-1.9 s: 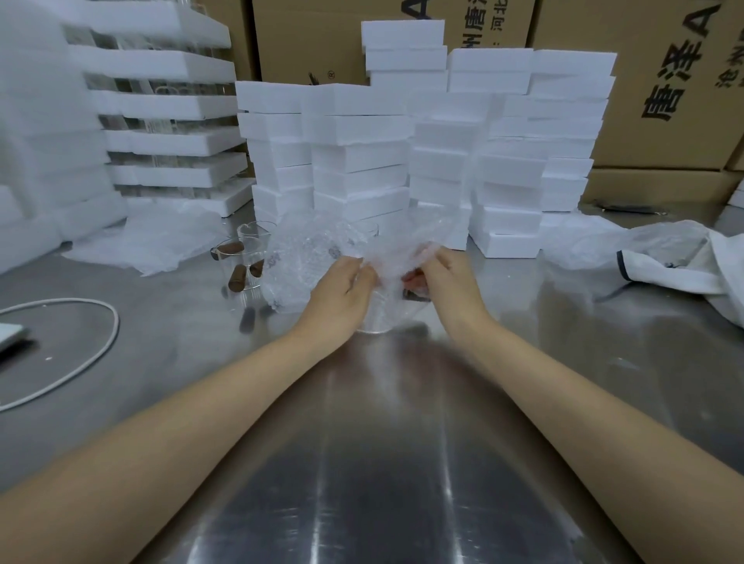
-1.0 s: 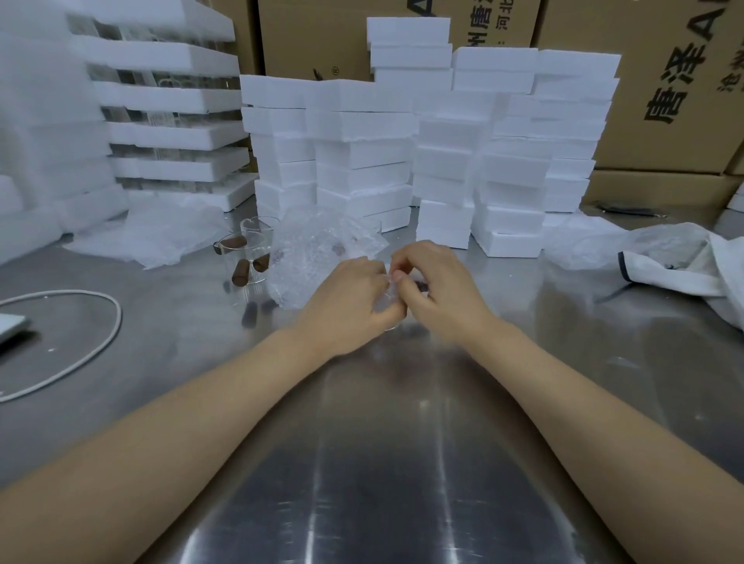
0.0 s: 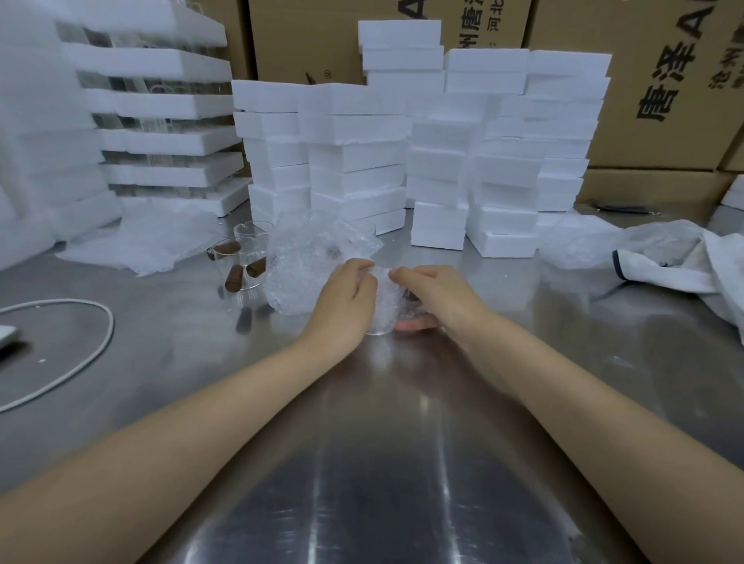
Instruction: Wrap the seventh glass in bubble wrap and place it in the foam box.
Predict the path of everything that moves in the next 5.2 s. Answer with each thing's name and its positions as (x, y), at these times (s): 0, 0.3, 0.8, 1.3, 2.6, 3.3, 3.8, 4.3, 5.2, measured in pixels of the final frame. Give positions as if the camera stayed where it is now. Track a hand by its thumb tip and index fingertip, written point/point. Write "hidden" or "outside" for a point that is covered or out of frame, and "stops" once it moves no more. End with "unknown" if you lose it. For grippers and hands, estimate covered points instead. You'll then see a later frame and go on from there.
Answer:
bubble-wrapped glass cup with wooden handle: (386, 300) (374, 277) (393, 257) (394, 266) (382, 269) (374, 258) (378, 257) (367, 261) (363, 270)
left hand: (366, 273)/(376, 261) (355, 259)/(364, 227) (373, 262)/(388, 228) (369, 290)/(387, 237) (362, 264)/(378, 255) (379, 266)/(366, 240) (358, 265)/(371, 278) (349, 263)/(357, 288) (343, 253)/(350, 248)
right hand: (388, 272)/(393, 296) (386, 267)/(400, 276) (383, 261)/(422, 209) (396, 271)/(390, 279) (391, 262)/(389, 259) (376, 269)/(376, 247) (377, 272)/(381, 248) (362, 285)/(374, 252) (367, 281)/(373, 251)

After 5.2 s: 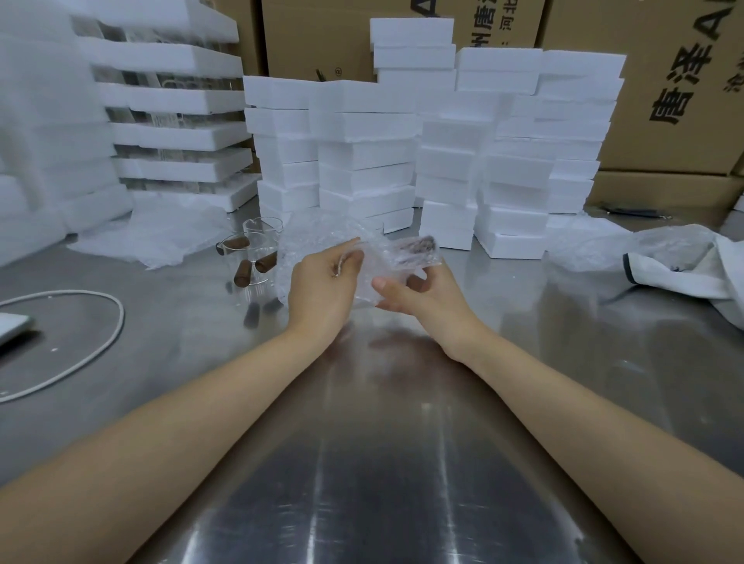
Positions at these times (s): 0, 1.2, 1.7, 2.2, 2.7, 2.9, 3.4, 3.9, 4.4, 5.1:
bubble-wrapped glass cup with wooden handle: (372, 267) (415, 275) (415, 275) (415, 275) (415, 275) (415, 275) (415, 275) (385, 259) (374, 275) (366, 287)
pile of bubble wrap bags: (307, 242) (298, 295) (218, 313) (213, 309) stops
white foam box base: (450, 134) (450, 134) (450, 134) (450, 134) (444, 132) (443, 133) (444, 129) (461, 194) (428, 233) (435, 264)
white foam box lid: (455, 106) (455, 106) (455, 106) (455, 106) (446, 102) (446, 103) (452, 97) (536, 163) (499, 214) (499, 214)
left hand: (352, 251)/(359, 246) (342, 313)/(371, 266) (292, 321)/(287, 299) (380, 309)/(397, 256) (376, 326)/(400, 278) (375, 327)/(403, 281) (380, 337)/(414, 297) (377, 299)/(409, 256) (392, 291)/(368, 287) (383, 284)/(350, 287)
right hand: (375, 279)/(382, 249) (479, 255)/(480, 249) (497, 230)/(512, 191) (446, 135)/(453, 100) (423, 131)/(453, 115) (424, 123)/(456, 109) (431, 113)/(467, 111) (514, 212)/(506, 213) (488, 247)/(470, 246) (430, 259)/(433, 246)

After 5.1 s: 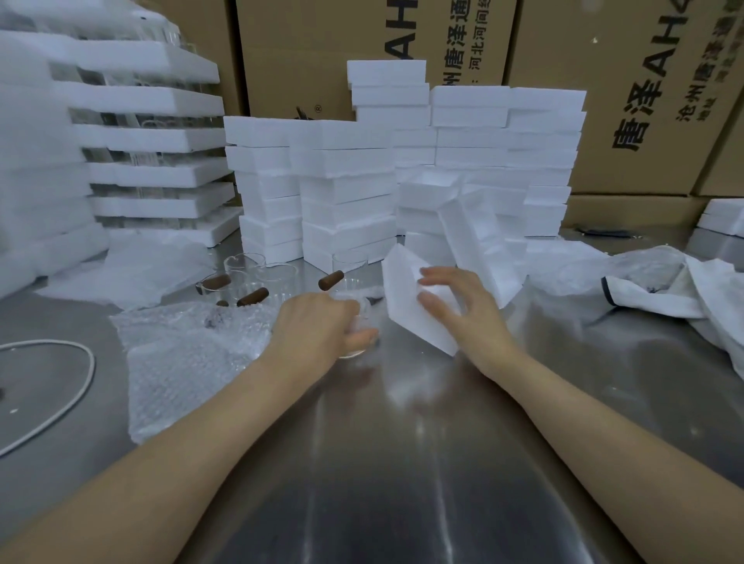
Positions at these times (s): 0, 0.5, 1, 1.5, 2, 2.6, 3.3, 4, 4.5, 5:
bubble-wrapped glass cup with wooden handle: (352, 323) (321, 271) (351, 280) (359, 318) (365, 320) (370, 305) (370, 305) (370, 305) (370, 305) hidden
white foam box base: (421, 299) (385, 326) (382, 342) (383, 346) (389, 348) (391, 333) stops
white foam box lid: (480, 249) (480, 249) (480, 249) (480, 249) (480, 249) (480, 249) (478, 251) (502, 214) (387, 264) (385, 287)
left hand: (370, 319)/(336, 325) (351, 282)/(305, 308) (372, 305)/(344, 294) (354, 321)/(346, 330) (355, 331)/(340, 332) (291, 285)/(308, 268) (291, 305)/(297, 275) (378, 296)/(333, 235) (351, 288)/(310, 242) (345, 284)/(335, 255)
right hand: (415, 294)/(418, 280) (465, 313)/(440, 318) (430, 318)/(422, 292) (427, 310)/(426, 291) (422, 303)/(419, 291) (442, 304)/(423, 297) (488, 282)/(483, 265) (424, 247)/(440, 229) (493, 267)/(498, 251) (442, 268)/(440, 251)

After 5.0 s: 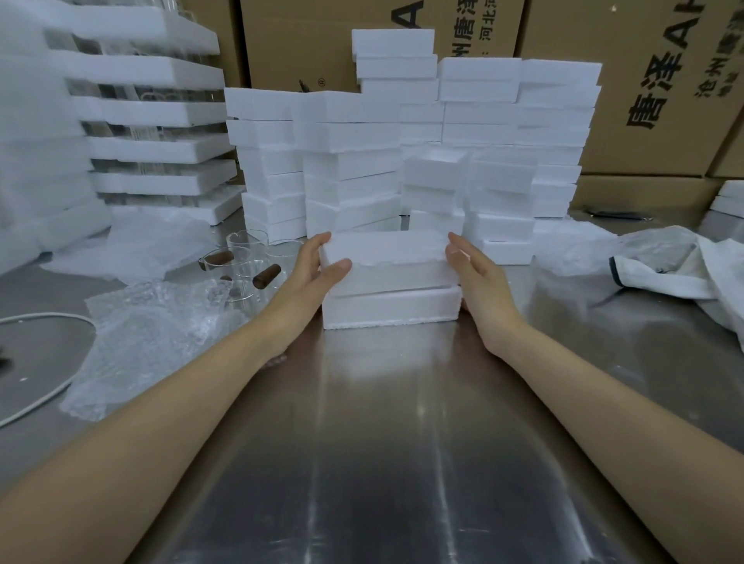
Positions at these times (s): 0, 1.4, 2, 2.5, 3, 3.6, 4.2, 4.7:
white foam box base: (392, 307) (392, 307) (390, 311) (388, 312) (424, 298) (437, 280) (417, 276) (353, 270)
white foam box lid: (389, 261) (392, 265) (391, 266) (392, 268) (432, 258) (442, 245) (424, 241) (359, 234)
clear glass cup with wooden handle: (343, 249) (343, 249) (343, 249) (343, 249) (343, 249) (345, 249) (403, 305) (408, 299)
left hand: (348, 259)/(339, 231) (332, 245)/(330, 251) (340, 257)/(329, 219) (337, 262)/(343, 240) (367, 285)/(367, 275) (370, 270)/(363, 242) (404, 320)/(385, 311) (419, 317)/(413, 299)
right hand: (447, 244)/(445, 228) (453, 245)/(440, 243) (450, 250)/(440, 238) (426, 315)/(431, 248) (458, 307)/(475, 241) (458, 293)/(491, 233) (442, 288)/(472, 231) (390, 284)/(401, 227)

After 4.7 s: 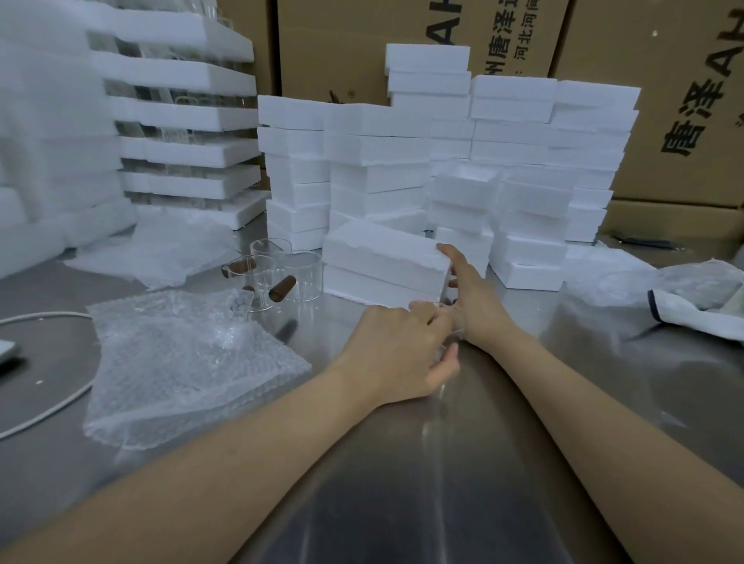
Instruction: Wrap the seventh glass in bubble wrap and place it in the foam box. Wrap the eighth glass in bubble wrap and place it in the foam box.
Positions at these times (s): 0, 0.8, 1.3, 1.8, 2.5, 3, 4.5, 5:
white foam box base: (381, 288) (340, 272) (355, 281) stops
white foam box lid: (387, 250) (353, 239) (360, 239) stops
clear glass cup with wooden handle: (442, 326) (407, 313) (369, 297) (375, 293) (365, 292) (377, 287) (442, 273) (442, 279)
white foam box half: (464, 187) (464, 187) (464, 187) (470, 185) (471, 282) (482, 290) (515, 290) (515, 290)
left hand: (449, 343)/(444, 323) (424, 335)/(412, 322) (383, 303)/(376, 272) (381, 308)/(377, 277) (355, 312)/(350, 269) (366, 303)/(367, 291) (431, 302)/(414, 237) (410, 310)/(416, 255)
right hand: (416, 304)/(429, 246) (384, 265)/(414, 222) (474, 249)/(491, 211) (472, 210)/(480, 173) (456, 293)/(453, 279) (433, 312)/(415, 305) (425, 288)/(412, 297) (474, 254)/(417, 316)

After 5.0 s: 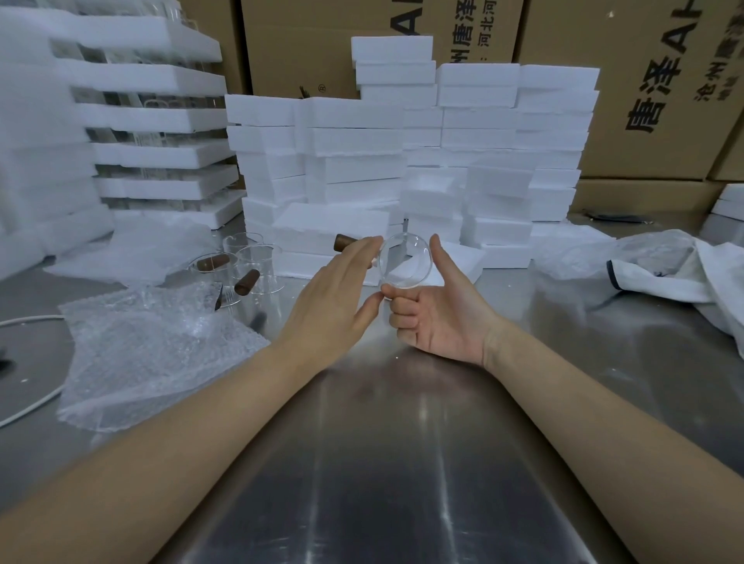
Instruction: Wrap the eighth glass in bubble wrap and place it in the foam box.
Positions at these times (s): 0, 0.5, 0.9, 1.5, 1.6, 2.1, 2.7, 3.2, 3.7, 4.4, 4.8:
clear glass cup with wooden handle: (402, 259) (397, 261) (393, 253) (398, 263) (398, 263) (398, 247) (391, 261) (363, 260) (370, 262) (366, 264) (362, 266)
left hand: (377, 291)/(379, 239) (371, 292)/(376, 241) (364, 297)/(373, 266) (368, 305)/(389, 271) (368, 305)/(393, 264) (365, 298)/(368, 233) (387, 288)/(371, 248) (371, 272)/(357, 258) (366, 271)/(361, 246) (360, 266)/(359, 254) (349, 269)/(363, 265)
right hand: (430, 234)/(381, 296) (425, 235)/(377, 299) (404, 262)/(385, 266) (410, 271)/(391, 268) (411, 263)/(387, 264) (412, 253)/(413, 250) (401, 270)/(412, 260) (399, 271)/(389, 272) (401, 268)/(394, 268) (382, 281)/(382, 260) (373, 289)/(389, 278)

